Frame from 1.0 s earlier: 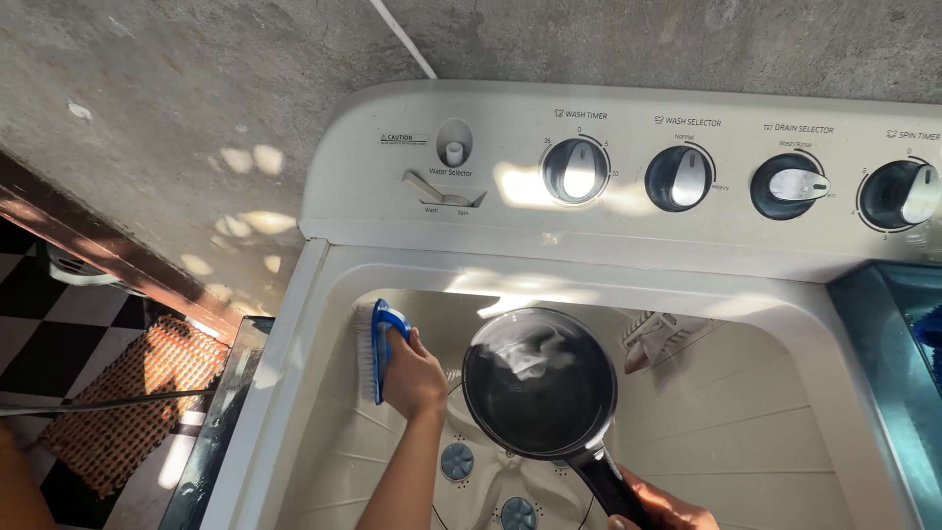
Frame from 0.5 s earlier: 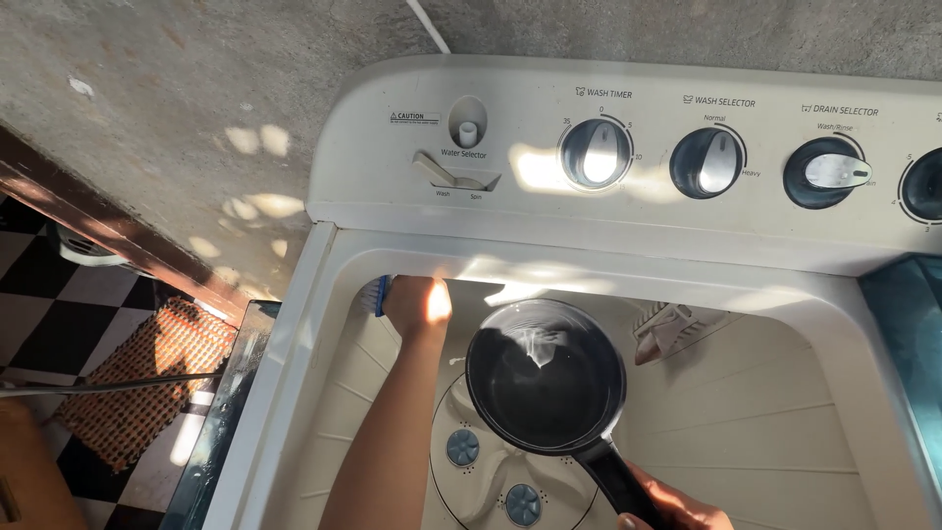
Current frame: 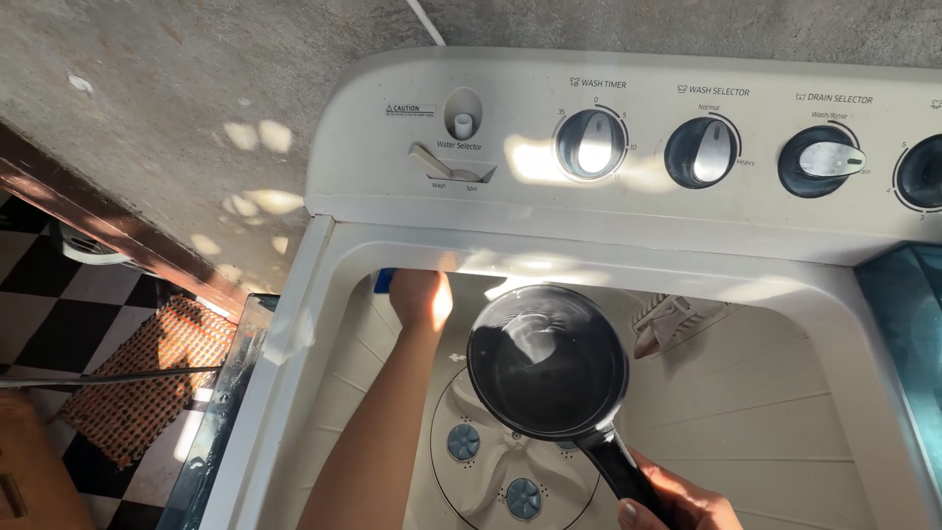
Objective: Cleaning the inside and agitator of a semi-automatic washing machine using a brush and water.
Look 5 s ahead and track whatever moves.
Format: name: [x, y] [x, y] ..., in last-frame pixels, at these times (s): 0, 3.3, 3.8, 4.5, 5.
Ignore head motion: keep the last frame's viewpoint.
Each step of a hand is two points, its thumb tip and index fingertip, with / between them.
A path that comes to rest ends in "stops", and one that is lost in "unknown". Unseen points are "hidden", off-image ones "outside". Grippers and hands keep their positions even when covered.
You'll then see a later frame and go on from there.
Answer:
blue scrub brush: [384, 281] [442, 288] [457, 294] hidden hidden
black plastic water dipper: [551, 370] hidden hidden [611, 344] [613, 400]
left hand: [426, 259]/[422, 262] [455, 274]/[445, 270] [467, 279]/[464, 276] [512, 294]/[514, 284] [529, 284]/[530, 282]

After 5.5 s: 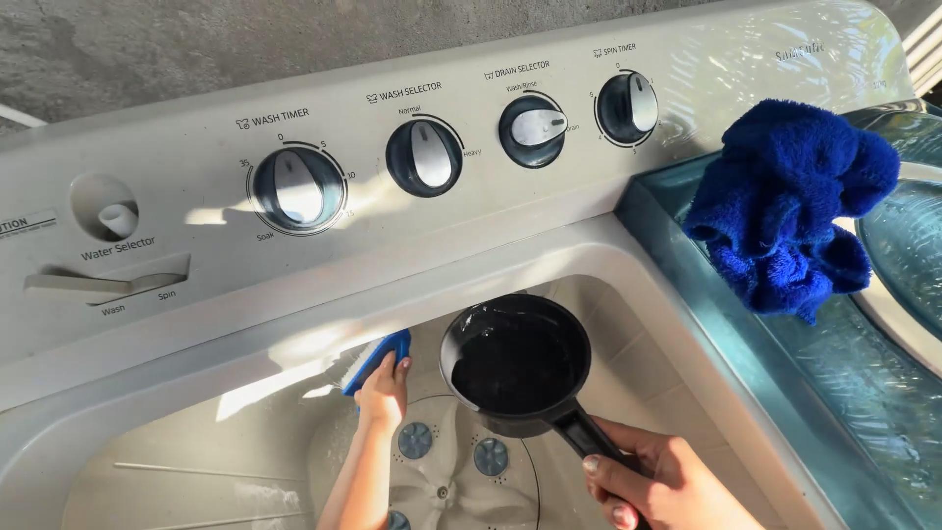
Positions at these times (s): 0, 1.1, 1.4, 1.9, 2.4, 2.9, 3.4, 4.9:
blue scrub brush: [374, 362] hidden hidden hidden [464, 325] [471, 313] [470, 309] [539, 329]
black plastic water dipper: [520, 365] [544, 356] [545, 375] [548, 367] [549, 380] [545, 383] [546, 383] [535, 449]
left hand: [410, 352]/[400, 343] [465, 274]/[467, 262] [488, 296]/[486, 288] [475, 297]/[474, 303] [455, 289]/[463, 313] [454, 290]/[454, 292] [459, 285]/[455, 281] [507, 281]/[517, 294]
right hand: [582, 461]/[568, 436] [596, 452]/[579, 425] [589, 464]/[570, 446] [598, 460]/[573, 442] [598, 467]/[574, 457] [586, 468]/[566, 444] [586, 470]/[572, 456] [577, 529]/[553, 473]

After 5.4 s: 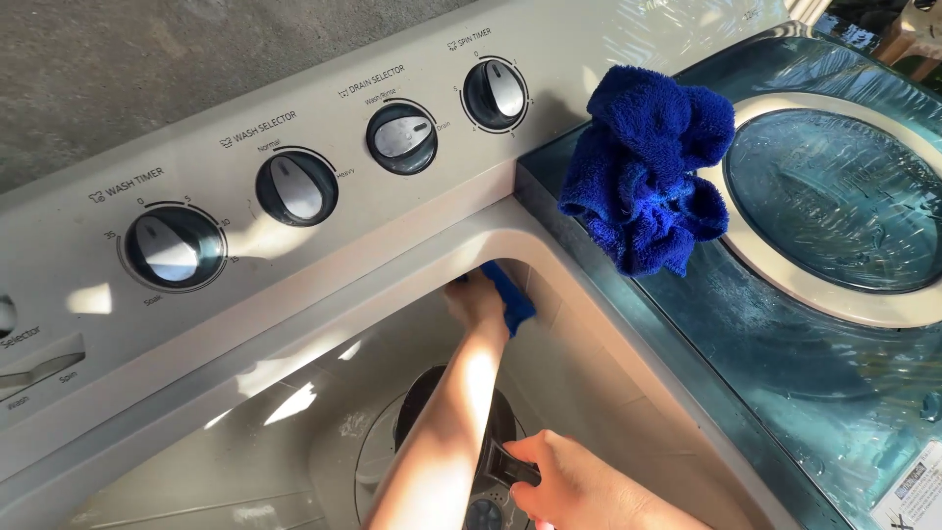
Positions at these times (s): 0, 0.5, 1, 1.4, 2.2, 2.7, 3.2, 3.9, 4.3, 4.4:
blue scrub brush: [509, 299] [395, 357] [445, 509] [432, 511] [472, 481] [531, 469] [487, 438] [480, 303] [474, 287] [481, 298]
black plastic water dipper: [495, 430] [465, 412] [375, 395] [319, 497] [351, 456] [404, 337] [336, 469] [339, 436] [356, 418] [356, 423]
left hand: [463, 264]/[463, 270] [365, 326]/[373, 325] [361, 441]/[432, 473] [402, 473]/[446, 481] [427, 472]/[449, 465] [418, 349]/[428, 353] [372, 483]/[398, 484] [382, 488]/[408, 494] [393, 479]/[420, 485] [390, 479]/[419, 485]
right hand: [527, 494]/[506, 447] [519, 465]/[519, 474] [455, 510]/[445, 448] outside [479, 507]/[503, 490] [517, 471]/[533, 449] [496, 479]/[511, 460] [468, 332]/[453, 298] [461, 320]/[442, 289] [464, 320]/[450, 286]

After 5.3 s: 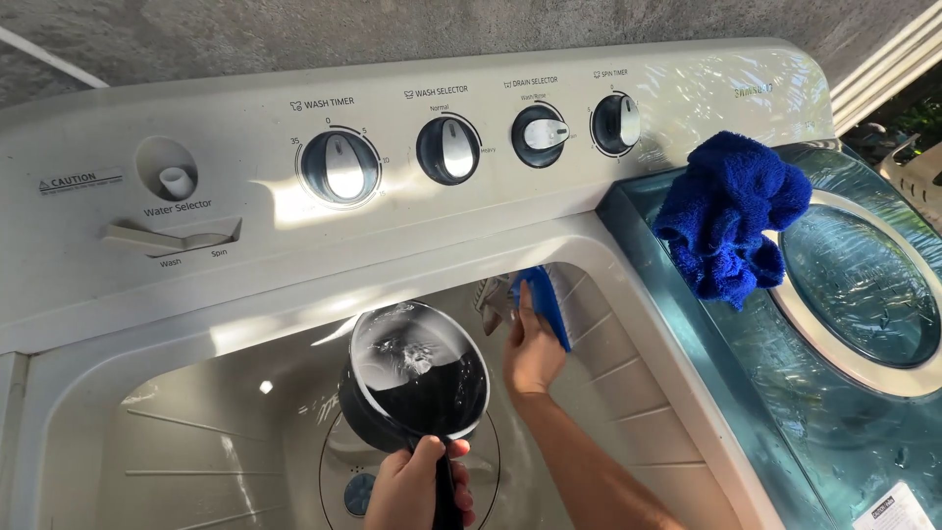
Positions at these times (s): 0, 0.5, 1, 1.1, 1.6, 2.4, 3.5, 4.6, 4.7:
blue scrub brush: [543, 303] [541, 300] [553, 290] [545, 292] [545, 296] [530, 285] [535, 315] [517, 314] [513, 326]
black plastic water dipper: [417, 380] [425, 384] [430, 397] [423, 384] [417, 380] [421, 384] [414, 388] [419, 397] [416, 389]
left hand: [440, 443]/[462, 453] [446, 447]/[469, 460] [451, 456]/[473, 469] [447, 455]/[469, 469] [443, 446]/[462, 459] [444, 449]/[469, 460] [444, 450]/[463, 464] [440, 462]/[459, 473] [438, 456]/[459, 470]
right hand: [515, 315]/[516, 280] [505, 310]/[505, 280] [502, 300]/[499, 285] [512, 308]/[511, 277] [512, 306]/[520, 278] [488, 294]/[490, 282] [509, 321]/[519, 286] [514, 324]/[533, 297] [508, 336]/[525, 309]

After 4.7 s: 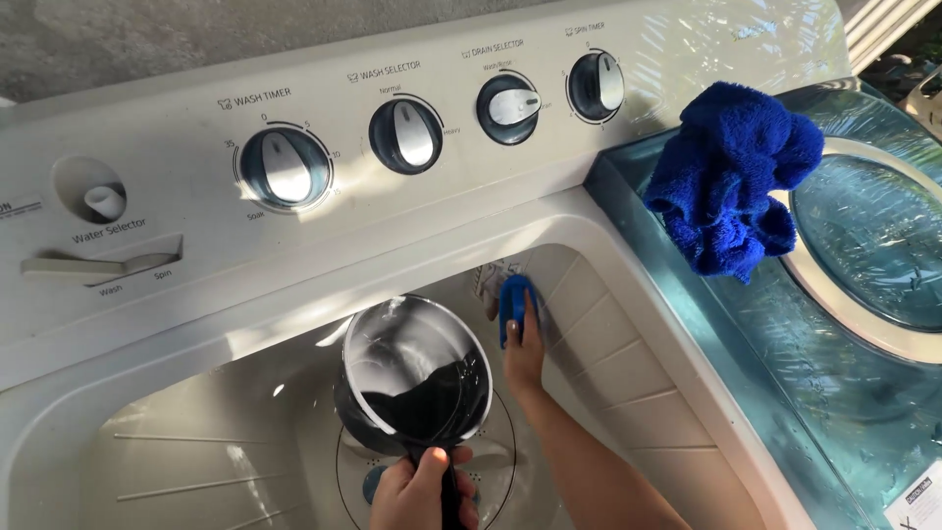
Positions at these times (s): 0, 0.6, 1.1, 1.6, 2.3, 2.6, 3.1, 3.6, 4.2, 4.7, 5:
blue scrub brush: [515, 305] [519, 278] [513, 312] [496, 317] [475, 322] [471, 311] [464, 290] [457, 293] [450, 303] [539, 299] [531, 266]
black plastic water dipper: [415, 378] [410, 375] [406, 368] [412, 379] [389, 381] [392, 385] [399, 385] [396, 381] [406, 374] [408, 378] [418, 375]
left hand: [441, 445]/[464, 457] [436, 444]/[461, 456] [435, 438]/[460, 452] [438, 454]/[458, 464] [413, 446]/[439, 455] [416, 449]/[433, 452] [420, 451]/[432, 455] [422, 458]/[439, 460] [430, 443]/[452, 454] [437, 442]/[460, 450] [447, 436]/[471, 445]
right hand: [510, 316]/[527, 286] [514, 288]/[534, 262] [503, 331]/[523, 305] [469, 273]/[485, 257] [464, 322]/[483, 303] [466, 266]/[471, 255] [457, 286]/[472, 268] [451, 304]/[466, 283] [434, 321]/[434, 289] [510, 302]/[516, 271] [486, 271]/[485, 261]

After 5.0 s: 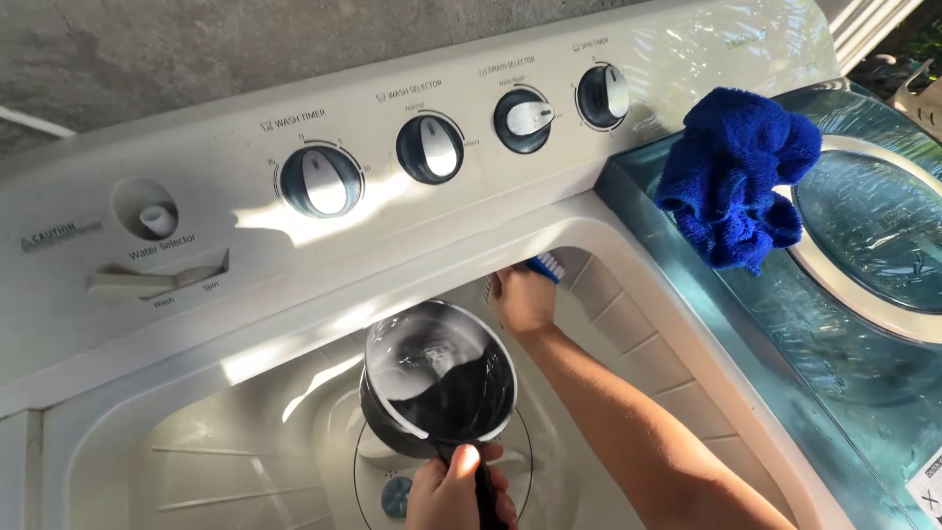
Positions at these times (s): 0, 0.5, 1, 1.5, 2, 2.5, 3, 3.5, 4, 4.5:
blue scrub brush: [542, 268] [532, 270] [549, 279] [534, 295] [579, 279] [604, 296] [598, 285] [606, 304] [631, 321] [594, 280]
black plastic water dipper: [439, 378] [443, 373] [440, 375] [449, 373] [450, 375] [446, 387] [448, 379] [443, 382] [450, 381] [459, 381]
left hand: [470, 437]/[494, 446] [476, 442]/[497, 453] [476, 435]/[499, 449] [483, 434]/[509, 449] [486, 435]/[514, 449] [486, 440]/[515, 451] [493, 442]/[526, 448] [491, 440]/[521, 450] [495, 445]/[524, 448] [501, 443]/[529, 454]
right hand: [498, 275]/[497, 265] [489, 272]/[494, 261] [514, 273]/[524, 254] [504, 312]/[501, 286] [546, 292]/[551, 253] [564, 308]/[561, 268] [556, 303]/[548, 254] [560, 305]/[546, 258] [588, 343]/[558, 336] [556, 298]/[533, 299]

